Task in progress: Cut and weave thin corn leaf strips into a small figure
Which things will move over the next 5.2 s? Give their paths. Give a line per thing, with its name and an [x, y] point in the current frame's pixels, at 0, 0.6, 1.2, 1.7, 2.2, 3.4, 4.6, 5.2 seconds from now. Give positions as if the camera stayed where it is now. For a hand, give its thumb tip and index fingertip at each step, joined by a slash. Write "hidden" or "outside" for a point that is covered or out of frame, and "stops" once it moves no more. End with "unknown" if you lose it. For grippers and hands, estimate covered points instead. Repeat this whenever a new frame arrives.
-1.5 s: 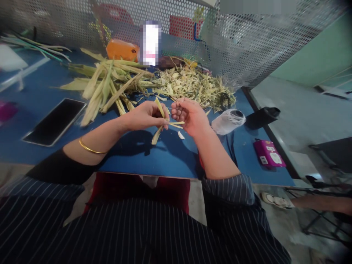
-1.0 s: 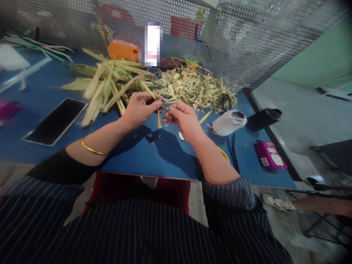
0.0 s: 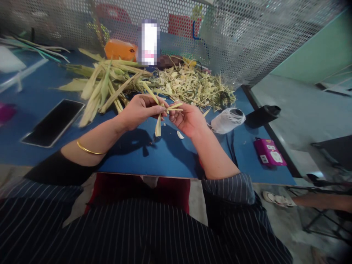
small knotted corn leaf figure: [164, 110] [159, 109] [166, 111] [158, 132] [155, 134] [157, 136] [157, 135] [158, 133]
left hand: [168, 109]/[167, 108] [160, 108]/[163, 108] [158, 116]/[161, 116] [158, 126]/[158, 129] [152, 125]/[154, 126] [164, 132]/[163, 131] [165, 126]/[160, 126] [164, 124]/[159, 123]
right hand: [175, 104]/[175, 104] [164, 105]/[164, 114] [169, 107]/[170, 112] [166, 121]/[165, 123] [164, 126]/[165, 130] [163, 126]/[165, 128] [164, 118]/[168, 115] [162, 124]/[163, 121]

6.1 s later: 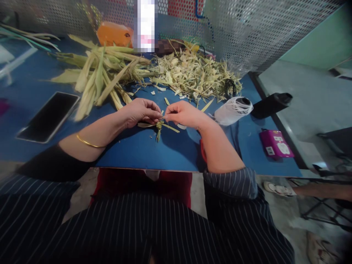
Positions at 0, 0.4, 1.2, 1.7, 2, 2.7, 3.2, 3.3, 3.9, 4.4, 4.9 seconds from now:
small knotted corn leaf figure: [159, 125] [158, 124] [158, 121] [158, 120] [160, 117] [160, 117] [157, 115] [159, 114] [161, 114] [159, 117] [158, 118]
left hand: [164, 117]/[160, 114] [161, 119]/[158, 115] [157, 112]/[160, 111] [161, 108]/[160, 110] [160, 107]/[158, 108] [154, 107]/[154, 108] [152, 107]/[152, 107] [155, 103]/[153, 105] [163, 105]/[160, 104] [161, 107]/[158, 110] [159, 111]/[156, 112]
right hand: [164, 120]/[167, 122] [165, 110]/[161, 105] [164, 114]/[160, 111] [161, 113]/[159, 113] [163, 108]/[165, 110] [171, 119]/[175, 119] [161, 105]/[164, 111] [161, 104]/[166, 109] [162, 104]/[167, 109] [161, 106]/[166, 110] [161, 110]/[166, 113]

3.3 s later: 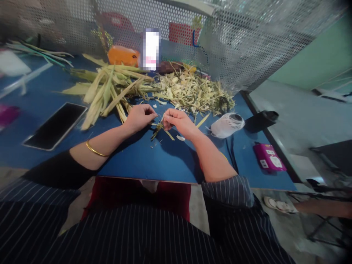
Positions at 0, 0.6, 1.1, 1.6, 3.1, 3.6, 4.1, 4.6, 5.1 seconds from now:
small knotted corn leaf figure: [161, 125] [162, 126] [160, 128] [160, 130] [161, 117] [154, 115] [153, 112] [151, 110] [145, 102]
scissors with red and yellow handles: [212, 154] [212, 154] [212, 154] [212, 154] [212, 154] [212, 154] [205, 152] [203, 147] [175, 128]
left hand: [157, 116]/[155, 117] [165, 118]/[162, 117] [162, 120]/[160, 122] [160, 123]/[158, 124] [164, 117]/[163, 121] [158, 117]/[154, 121] unknown
right hand: [163, 117]/[167, 122] [164, 117]/[168, 121] [163, 118]/[167, 123] [163, 122]/[167, 125] [174, 103]/[175, 108] [190, 100]/[192, 99] [213, 165]/[215, 156] [212, 163]/[211, 147] [175, 136]/[173, 128]

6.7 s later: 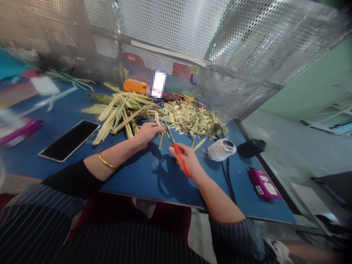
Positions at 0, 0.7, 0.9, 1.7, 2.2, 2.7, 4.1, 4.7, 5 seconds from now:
scissors with red and yellow handles: [176, 147] [186, 140] [181, 145] [178, 148] [178, 148] [182, 142] [179, 147] stops
left hand: [165, 129]/[163, 133] [164, 128]/[163, 132] [163, 128]/[163, 131] [164, 132]/[165, 136] [163, 132]/[164, 136] [161, 125]/[158, 126] [158, 123]/[157, 120] stops
right hand: [169, 148]/[170, 150] [183, 142]/[180, 138] [175, 152]/[176, 142] [173, 152]/[172, 151] [172, 153]/[173, 152] [183, 147]/[175, 141] [173, 152]/[174, 146] [175, 152]/[175, 149] [174, 151]/[175, 145]

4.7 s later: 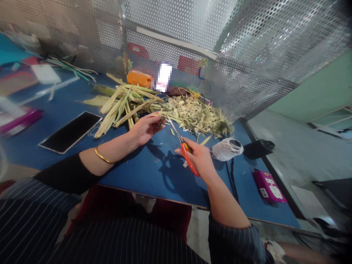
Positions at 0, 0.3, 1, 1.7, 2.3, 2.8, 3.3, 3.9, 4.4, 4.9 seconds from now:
small knotted corn leaf figure: [163, 118] [163, 119] [165, 120] [166, 121] [166, 121] [166, 121] [167, 123] [173, 135] hidden hidden
scissors with red and yellow handles: [183, 144] [183, 142] [181, 144] [180, 145] [180, 144] [190, 141] [174, 153] [176, 156] [176, 156] [174, 154]
left hand: [162, 117]/[160, 114] [161, 117]/[159, 114] [166, 121]/[162, 118] [167, 123]/[161, 120] [167, 124]/[161, 120] [165, 120]/[163, 118] [167, 122]/[165, 121] [175, 135]/[171, 141] [165, 122]/[163, 123] [162, 122]/[164, 122]
right hand: [178, 149]/[178, 146] [177, 148]/[178, 142] [176, 148]/[174, 144] [175, 149]/[173, 144] [175, 148]/[172, 145] [181, 143]/[187, 137] [175, 154]/[176, 144] [172, 136]/[173, 136] [195, 111]/[190, 117] [181, 162]/[176, 147]

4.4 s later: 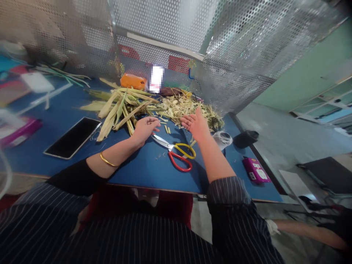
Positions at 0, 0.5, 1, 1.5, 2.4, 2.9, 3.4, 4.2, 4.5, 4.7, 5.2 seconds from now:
scissors with red and yellow handles: [175, 150] [173, 150] [179, 134] [189, 137] stops
wide pale green corn husk: hidden hidden hidden hidden [163, 121] [164, 126] [163, 127] stops
left hand: [163, 122]/[161, 123] [159, 122]/[161, 122] [107, 89]/[105, 92] [119, 112]/[119, 112] [163, 127]/[161, 128] [168, 131]/[164, 130] [167, 127]/[160, 130] [167, 128]/[161, 132] stops
right hand: [188, 110]/[184, 115] [180, 157]/[174, 144] [176, 133]/[178, 127] [158, 139]/[157, 139] [166, 128]/[166, 132] [164, 130]/[165, 132] [162, 130]/[163, 132] [163, 132]/[161, 131] [164, 132]/[161, 130] [166, 129]/[164, 128] [165, 129]/[163, 130]

